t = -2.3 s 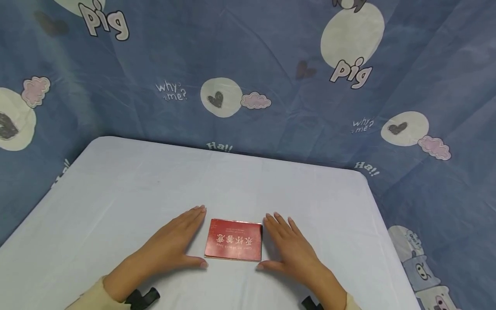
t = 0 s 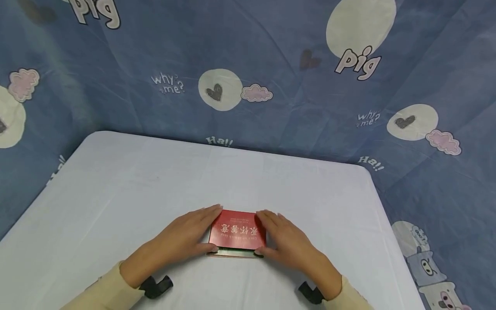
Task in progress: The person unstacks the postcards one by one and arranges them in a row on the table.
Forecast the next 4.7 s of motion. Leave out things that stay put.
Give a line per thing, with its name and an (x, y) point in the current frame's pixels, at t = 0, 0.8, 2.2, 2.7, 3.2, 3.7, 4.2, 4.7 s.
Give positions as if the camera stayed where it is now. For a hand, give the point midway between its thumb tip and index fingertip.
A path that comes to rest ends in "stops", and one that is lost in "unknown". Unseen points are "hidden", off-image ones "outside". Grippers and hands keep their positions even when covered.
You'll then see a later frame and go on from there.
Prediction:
red postcard with a line of Chinese characters: (238, 230) (243, 199) (239, 167) stops
left hand: (212, 227) (217, 197) (217, 165) (216, 165) (215, 165) (215, 172) (220, 193) (220, 223)
right hand: (248, 231) (253, 201) (247, 168) (246, 169) (249, 170) (252, 178) (250, 201) (244, 232)

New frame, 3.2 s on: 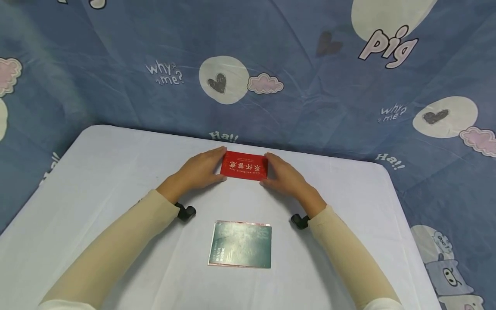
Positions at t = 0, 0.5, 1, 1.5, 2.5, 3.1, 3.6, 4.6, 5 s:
green postcard with small text: (240, 245) (240, 245) (240, 245) (240, 245) (241, 246) (242, 248) (244, 246) (267, 210) (278, 194)
left hand: (219, 163) (218, 172) (224, 196) (223, 230) (221, 248) (221, 248) (225, 247) (247, 209) (259, 193)
right hand: (256, 169) (258, 179) (256, 206) (250, 240) (248, 248) (249, 248) (252, 248) (275, 210) (285, 195)

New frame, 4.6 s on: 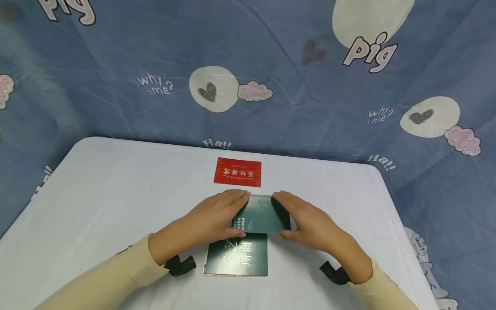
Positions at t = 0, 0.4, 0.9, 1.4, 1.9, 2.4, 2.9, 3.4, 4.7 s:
green postcard with small text: (260, 214) (272, 198) (283, 179) (288, 173) stops
left hand: (240, 215) (252, 198) (264, 179) (270, 172) (268, 174) (270, 175) (269, 176) (270, 176) (230, 248)
right hand: (268, 215) (278, 199) (287, 179) (291, 173) (289, 173) (290, 175) (289, 175) (282, 178) (244, 250)

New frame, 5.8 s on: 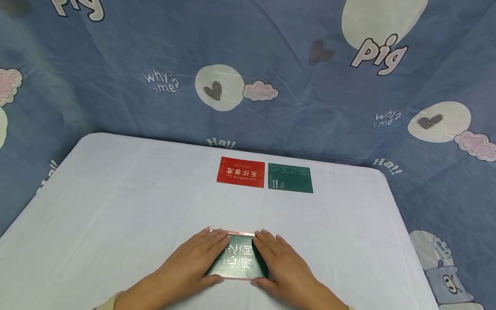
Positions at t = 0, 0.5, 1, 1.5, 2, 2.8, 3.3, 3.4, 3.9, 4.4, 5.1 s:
green postcard with four large characters: (238, 257) (238, 257) (237, 256) (231, 243) (215, 215) (195, 170) (188, 162) (188, 162) (187, 164) stops
left hand: (220, 256) (222, 255) (220, 254) (213, 241) (198, 213) (180, 171) (174, 163) (174, 162) (175, 163) (175, 163) (196, 171)
right hand: (245, 258) (245, 258) (245, 256) (240, 244) (224, 216) (204, 172) (195, 165) (195, 165) (195, 168) (197, 168) (217, 178)

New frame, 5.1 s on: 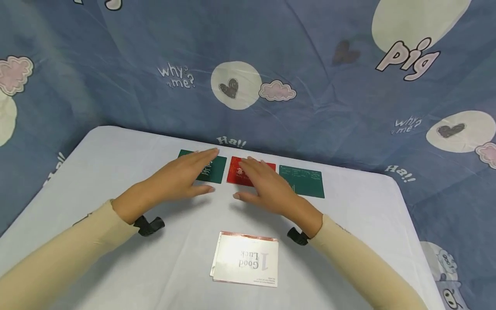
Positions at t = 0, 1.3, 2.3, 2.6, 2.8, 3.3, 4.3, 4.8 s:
white Good Luck postcard: (246, 260) (246, 260) (246, 259) (249, 256) (254, 250) (265, 240) (250, 253) (250, 253)
shiny orange-red postcard: hidden hidden hidden hidden (257, 227) (269, 217) (253, 230) hidden
left hand: (208, 172) (231, 250) (227, 258) (230, 255) (234, 249) (244, 238) (232, 252) (234, 254)
right hand: (230, 179) (252, 249) (250, 260) (254, 257) (259, 251) (270, 242) (254, 256) (254, 257)

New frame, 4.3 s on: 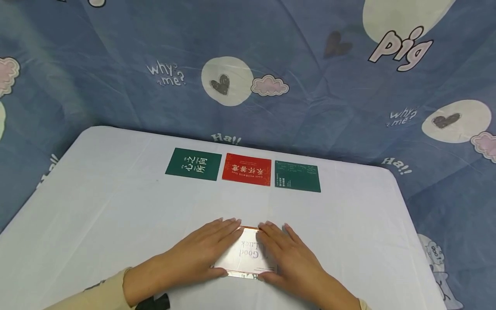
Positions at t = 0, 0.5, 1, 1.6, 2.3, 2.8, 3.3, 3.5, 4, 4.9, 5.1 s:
white Good Luck postcard: (246, 251) (245, 250) (245, 250) (245, 250) (245, 251) (244, 252) (246, 252) (248, 248) (259, 240) (293, 213) (297, 209)
shiny orange-red postcard: (249, 227) hidden hidden hidden (255, 260) stops
left hand: (228, 250) (230, 251) (230, 251) (230, 251) (230, 252) (229, 251) (230, 252) (232, 248) (244, 240) (278, 213) (282, 211)
right hand: (250, 253) (250, 254) (249, 252) (249, 250) (249, 250) (249, 252) (252, 251) (255, 249) (266, 241) (297, 215) (301, 213)

